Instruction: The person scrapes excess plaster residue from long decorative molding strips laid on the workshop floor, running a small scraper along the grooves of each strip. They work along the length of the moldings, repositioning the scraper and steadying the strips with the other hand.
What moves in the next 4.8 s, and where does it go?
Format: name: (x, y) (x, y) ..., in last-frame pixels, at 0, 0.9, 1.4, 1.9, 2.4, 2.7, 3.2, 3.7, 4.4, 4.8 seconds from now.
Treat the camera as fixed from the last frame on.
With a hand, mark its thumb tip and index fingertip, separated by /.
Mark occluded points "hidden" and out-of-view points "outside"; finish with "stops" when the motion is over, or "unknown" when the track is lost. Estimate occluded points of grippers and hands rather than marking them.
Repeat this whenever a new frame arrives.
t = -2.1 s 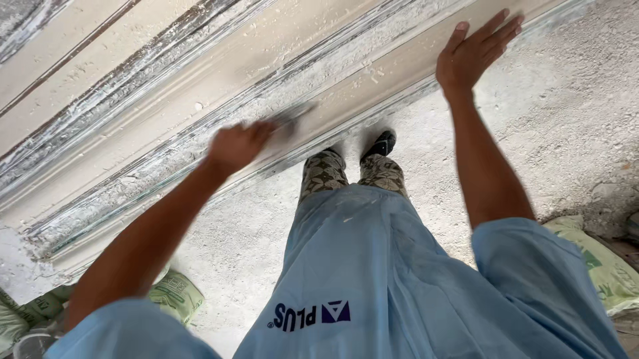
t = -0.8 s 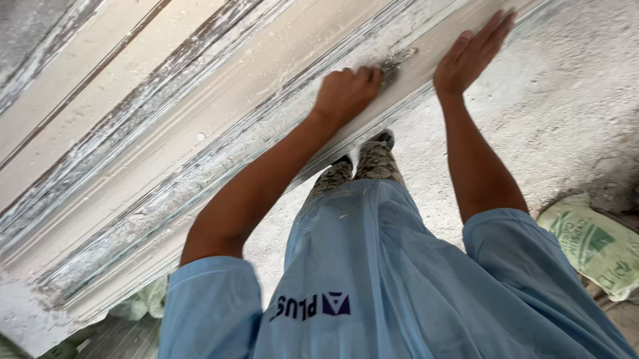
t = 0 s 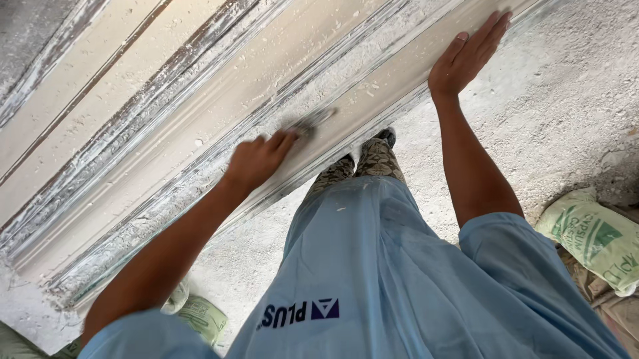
small metal scraper with purple and black handle: (303, 127) (351, 77) (270, 139) (337, 87) (411, 23) (319, 113) (377, 63) (427, 26) (413, 35) outside
left hand: (276, 149)/(293, 131) (335, 101)/(335, 87) (258, 157)/(255, 143) (322, 112)/(331, 84) (384, 51)/(396, 28) (303, 123)/(319, 103) (340, 94)/(360, 70) (382, 60)/(403, 39) (378, 64)/(395, 42) outside
right hand: (469, 26)/(506, 1) (469, 27)/(505, 3) (464, 34)/(498, 8) (460, 34)/(493, 9) (454, 39)/(485, 15) outside outside outside outside outside

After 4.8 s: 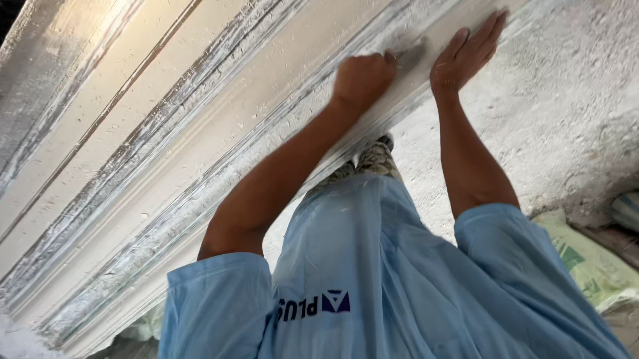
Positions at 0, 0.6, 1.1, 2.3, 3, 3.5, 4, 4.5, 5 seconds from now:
small metal scraper with purple and black handle: (402, 57) (437, 32) (357, 75) (317, 112) (326, 116) (392, 59) (428, 30) (467, 0) outside
left hand: (378, 74)/(383, 53) (413, 49)/(420, 30) (348, 94)/(345, 86) (319, 122)/(313, 108) (308, 139)/(315, 122) (363, 89)/(374, 70) (397, 62)/(410, 40) (437, 31)/(446, 11) outside
right hand: (470, 20)/outside (474, 20)/outside (472, 25)/(504, 0) (465, 33)/(498, 11) unknown

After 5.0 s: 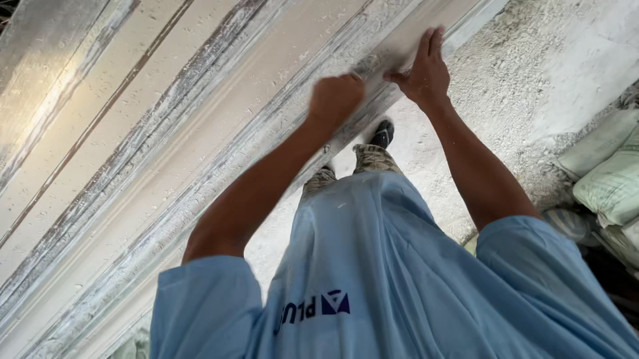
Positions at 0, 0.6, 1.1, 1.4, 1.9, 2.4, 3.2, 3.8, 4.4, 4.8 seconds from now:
small metal scraper with purple and black handle: (363, 70) (363, 64) (310, 95) (299, 110) (352, 51) (354, 52) (375, 55) (366, 46) (390, 43) (325, 100)
left hand: (341, 90)/(341, 84) (340, 84)/(341, 76) (304, 110)/(297, 107) (293, 128)/(286, 124) (346, 64)/(334, 66) (349, 69)/(338, 63) (356, 82)/(360, 63) (342, 70)/(348, 51) (375, 72)/(377, 53) (308, 117)/(321, 96)
right hand: (383, 75)/(434, 19) (380, 76)/(430, 23) (381, 74)/(431, 22) (383, 75)/(432, 22) (383, 75)/(433, 23) (379, 78)/(430, 26) (376, 87)/(419, 42) (368, 90)/(409, 47) (379, 91)/(413, 46) (437, 38)/(461, 4)

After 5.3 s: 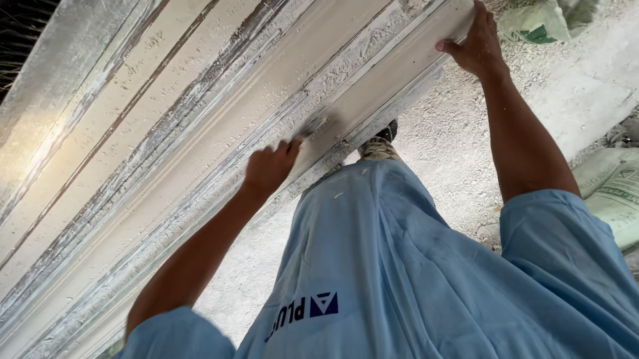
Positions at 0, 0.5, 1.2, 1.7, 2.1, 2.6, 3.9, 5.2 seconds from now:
small metal scraper with purple and black handle: (306, 132) (321, 113) (312, 121) (309, 123) (359, 64) (383, 44) (385, 38) (350, 78)
left hand: (289, 151)/(299, 132) (298, 135)/(307, 119) (308, 130)/(315, 114) (302, 136)/(303, 122) (349, 83)/(343, 73) (381, 51)/(375, 48) (384, 55)/(376, 49) (338, 97)/(339, 82)
right hand: (430, 45)/outside (424, 49)/outside (422, 52)/(466, 1) (422, 47)/outside (426, 47)/outside (422, 51)/outside (421, 56)/(468, 4) (420, 61)/(463, 16)

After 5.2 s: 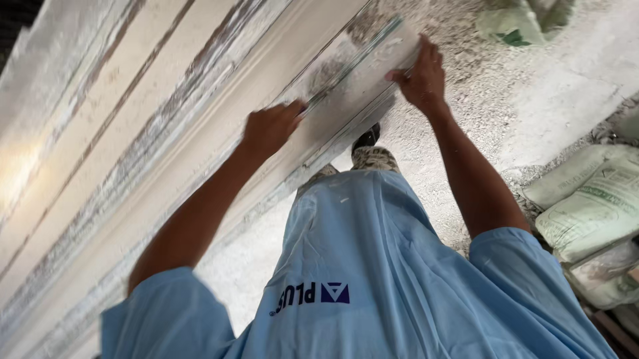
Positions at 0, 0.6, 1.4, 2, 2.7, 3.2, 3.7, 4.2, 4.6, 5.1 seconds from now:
small metal scraper with purple and black handle: (310, 101) (253, 203) (214, 335) outside (77, 332) (73, 337) outside outside outside outside
left hand: (300, 119)/(300, 105) (265, 220)/(252, 213) (213, 338)/(219, 331) outside outside outside outside outside/(92, 358) outside outside
right hand: (384, 76)/(423, 31) (323, 89)/(320, 77) (211, 309)/(214, 298) outside (76, 338)/(85, 330) (70, 345)/(79, 331) outside stops

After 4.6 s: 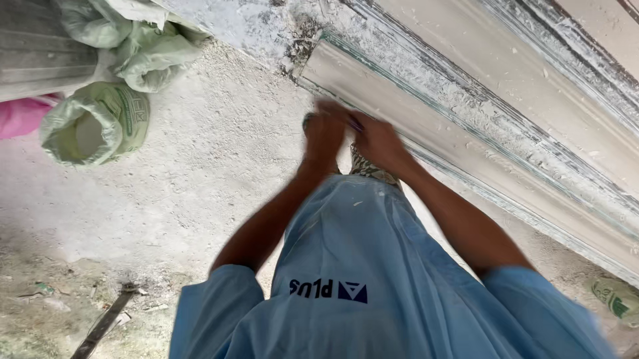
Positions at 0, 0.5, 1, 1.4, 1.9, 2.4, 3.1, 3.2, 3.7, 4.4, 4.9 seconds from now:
small metal scraper with purple and black handle: (348, 120) (307, 94) (318, 127) (314, 86) (346, 97) (360, 116) (359, 111) (351, 105) (370, 114) (456, 162) (465, 169)
left hand: (341, 120)/(336, 103) (315, 108)/(314, 84) (318, 152)/(317, 146) (296, 98)/(305, 85) (325, 93)/(338, 90) (338, 112)/(353, 107) (342, 109)/(361, 105) (345, 109)/(364, 106) (361, 116)/(376, 113) (442, 155)/(449, 153) (452, 161)/(456, 154)
right hand: (352, 132)/(346, 109) (318, 109)/(315, 88) (361, 184)/(367, 162) (432, 168)/(467, 176) (431, 165)/(465, 186) (427, 167)/(462, 187) (426, 163)/(464, 183) (425, 162)/(463, 183) (422, 154)/(459, 178) (471, 193)/(498, 203) (474, 187)/(499, 192)

